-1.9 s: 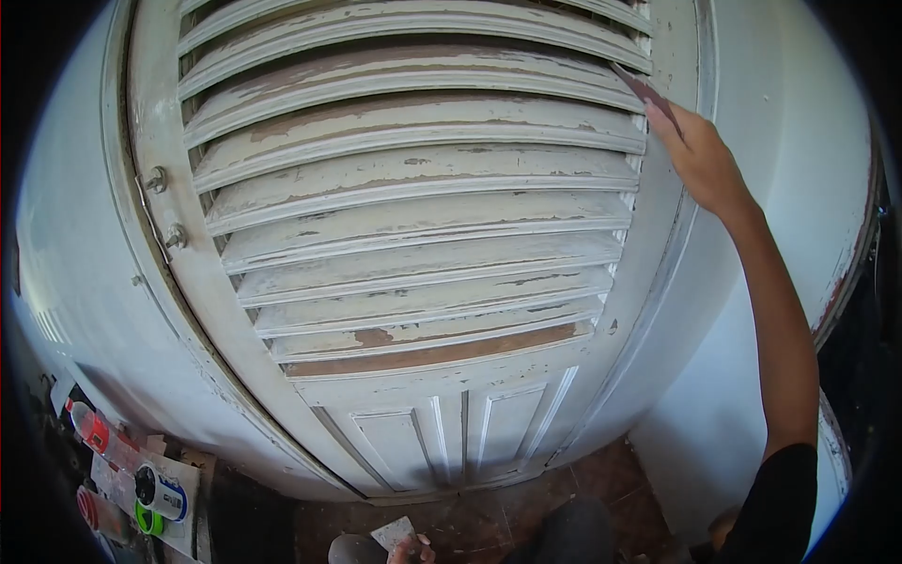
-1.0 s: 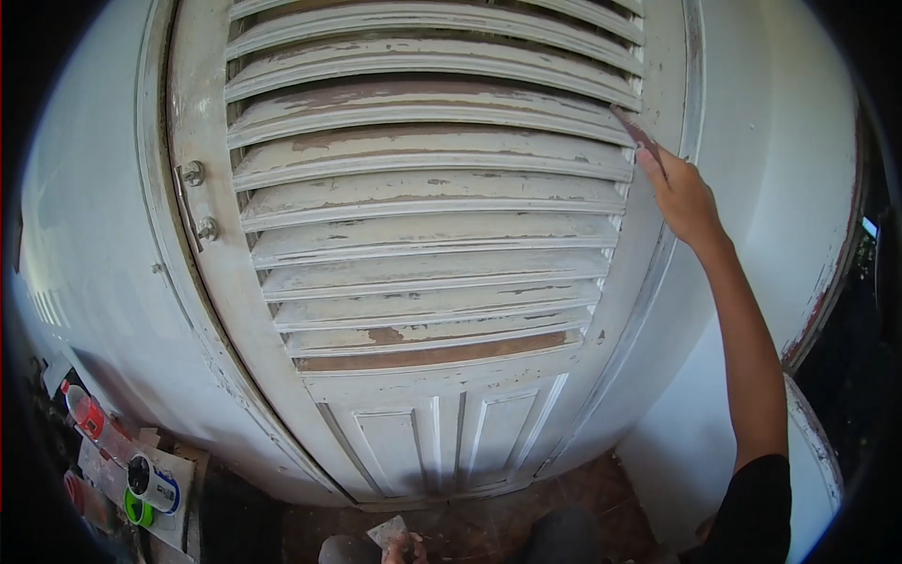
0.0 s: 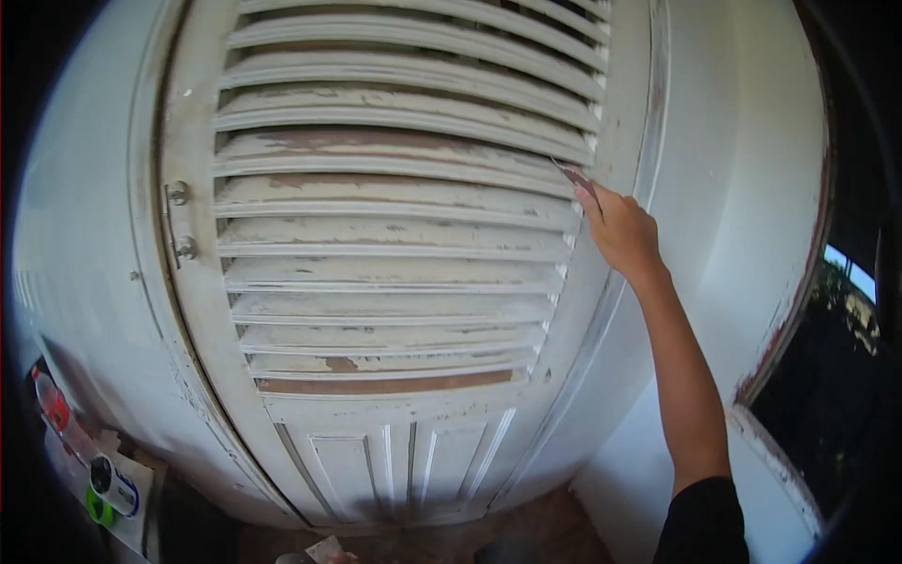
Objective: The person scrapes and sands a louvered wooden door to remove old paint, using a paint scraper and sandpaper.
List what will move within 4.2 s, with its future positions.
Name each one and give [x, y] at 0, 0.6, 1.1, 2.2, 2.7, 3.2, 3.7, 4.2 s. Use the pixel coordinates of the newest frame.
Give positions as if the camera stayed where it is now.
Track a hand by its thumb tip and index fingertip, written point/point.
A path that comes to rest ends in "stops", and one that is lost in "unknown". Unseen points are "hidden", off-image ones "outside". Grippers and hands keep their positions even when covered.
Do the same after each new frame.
folded reddish-brown sandpaper: [576, 179] [572, 178] [569, 181] [375, 147] [481, 159] [540, 175] [588, 191] [268, 145]
metal paint scraper: [327, 551] [338, 550] [330, 550] [334, 554] [306, 563] [315, 561] [323, 558] [327, 562]
left hand: [335, 550]/[351, 558] [346, 551]/[360, 555] [335, 550]/[354, 555] [338, 553]/[357, 558] [317, 563]/outside unknown
right hand: [580, 194]/[585, 196] [575, 190]/[579, 197] [572, 193]/[578, 202] [388, 180]/[384, 134] [484, 178]/[488, 181] unknown

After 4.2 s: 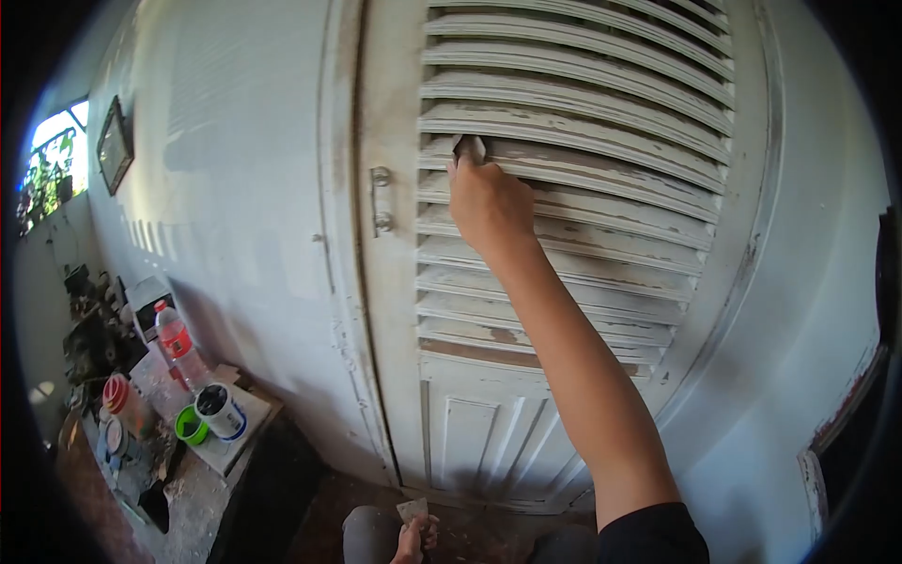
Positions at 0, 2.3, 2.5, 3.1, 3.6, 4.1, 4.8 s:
folded reddish-brown sandpaper: [469, 149] hidden [411, 466] [414, 179] [406, 172] stops
metal paint scraper: [414, 513] hidden [479, 473] [451, 173] [435, 159] [440, 165] [430, 155]

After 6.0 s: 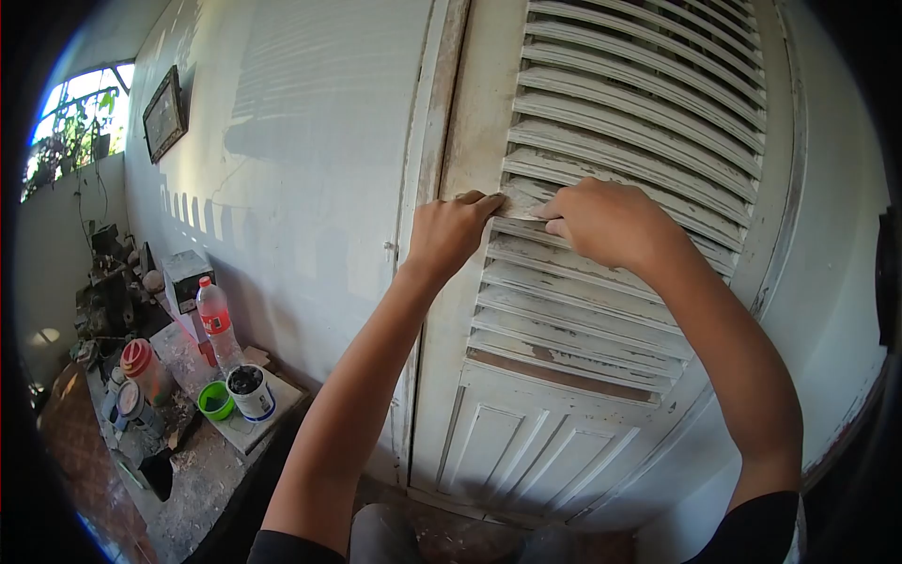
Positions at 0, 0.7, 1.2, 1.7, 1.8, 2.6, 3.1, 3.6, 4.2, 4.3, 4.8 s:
folded reddish-brown sandpaper: [500, 203] [491, 201] [623, 320] [728, 285] [729, 279] [730, 274] [729, 271] [731, 273] [727, 265] [727, 263] [725, 257]
metal paint scraper: [526, 209] [520, 202] [638, 341] [748, 310] [751, 304] [754, 298] [754, 298] [753, 299] [750, 293] [748, 291] [747, 284]
left hand: [490, 212]/[498, 197] [477, 214]/[491, 197] [618, 322]/[629, 298] [723, 294]/[727, 283] [721, 287]/[727, 278] [726, 282]/[730, 275] [722, 280]/[731, 270] [725, 286]/[735, 275] [718, 276]/[728, 265] stops
right hand: [555, 229]/[548, 218] [559, 216]/[554, 219] [687, 372]/[659, 341] [762, 347]/[758, 322] [761, 339]/[758, 314] [768, 326]/[762, 312] [766, 327]/[764, 330] [768, 329]/[761, 317] [763, 325]/[759, 323] [762, 329]/[757, 327] [759, 319]/[754, 310]

